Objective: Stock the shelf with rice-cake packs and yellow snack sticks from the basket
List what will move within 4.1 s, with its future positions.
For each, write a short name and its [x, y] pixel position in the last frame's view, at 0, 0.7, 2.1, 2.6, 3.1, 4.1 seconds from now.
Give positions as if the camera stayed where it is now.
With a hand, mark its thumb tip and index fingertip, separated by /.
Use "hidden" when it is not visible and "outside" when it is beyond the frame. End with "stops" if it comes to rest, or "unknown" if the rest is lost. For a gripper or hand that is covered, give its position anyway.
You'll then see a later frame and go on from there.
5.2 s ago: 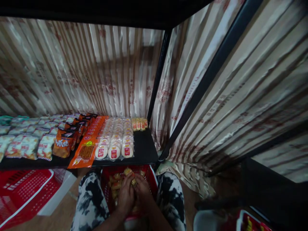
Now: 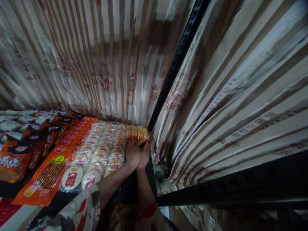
left hand: [141, 146]/[141, 145] [123, 147]/[125, 138] [123, 141]/[125, 133] [124, 137]/[126, 132] [123, 136]/[126, 131] [126, 133]/[129, 126]

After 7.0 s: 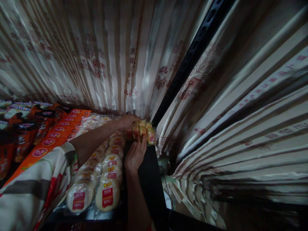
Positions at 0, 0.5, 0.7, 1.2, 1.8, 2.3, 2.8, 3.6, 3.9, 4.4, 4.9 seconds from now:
bunch of yellow snack sticks: [142, 133] [143, 134] [144, 134] [145, 135] [144, 133] [144, 132] [145, 134] [148, 138] [148, 135] stops
left hand: [136, 124]/[141, 123] [139, 128]/[143, 127] [140, 127]/[145, 124] [142, 130]/[146, 122] [141, 130]/[147, 123] [141, 129]/[147, 123] [148, 137]/[151, 135] [145, 140]/[151, 137] [144, 140]/[148, 138] stops
right hand: [136, 143]/[138, 135] [135, 141]/[138, 135] [134, 141]/[138, 135] [134, 141]/[137, 134] [144, 142]/[150, 137] [142, 141]/[147, 136] stops

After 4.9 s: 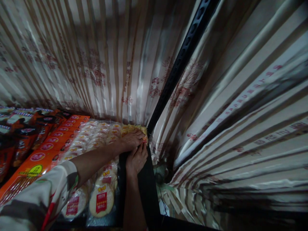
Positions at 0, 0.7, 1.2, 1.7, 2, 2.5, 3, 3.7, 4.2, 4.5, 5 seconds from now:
bunch of yellow snack sticks: [143, 139] [140, 137] [133, 139] stops
left hand: [141, 145]/[142, 143] [143, 149]/[144, 145] [141, 160]/[142, 157] [118, 209]/[128, 192] outside/[91, 204] [92, 212]/[89, 188] [88, 208]/[88, 186] [94, 206]/[94, 184] [91, 208]/[93, 186] [103, 153]/[106, 143] [115, 135]/[120, 130]
right hand: [137, 147]/[142, 142] [137, 149]/[142, 142] [137, 162]/[141, 152] [124, 200]/[124, 182] [104, 201]/[118, 180] [100, 178]/[112, 163] [100, 174]/[112, 159] [106, 155]/[114, 146] [110, 153]/[117, 142] [105, 158]/[113, 146] [103, 158]/[113, 146]

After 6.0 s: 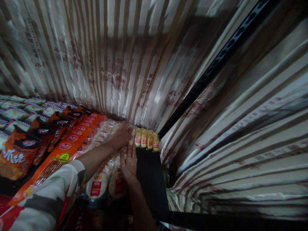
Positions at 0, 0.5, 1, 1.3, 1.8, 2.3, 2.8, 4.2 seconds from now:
left hand: [133, 138]/[134, 132] [134, 135]/[135, 130] [130, 175]/[134, 162] [99, 180]/[107, 167] [71, 156]/[77, 145] [80, 144]/[83, 135] [81, 145]/[83, 136] [83, 144]/[86, 135]
right hand: [123, 152]/[128, 144] [124, 153]/[129, 145] [131, 160]/[134, 149] [122, 181]/[127, 166] [106, 173]/[112, 158] [80, 153]/[84, 144] [76, 136]/[79, 131] [81, 124]/[90, 123]

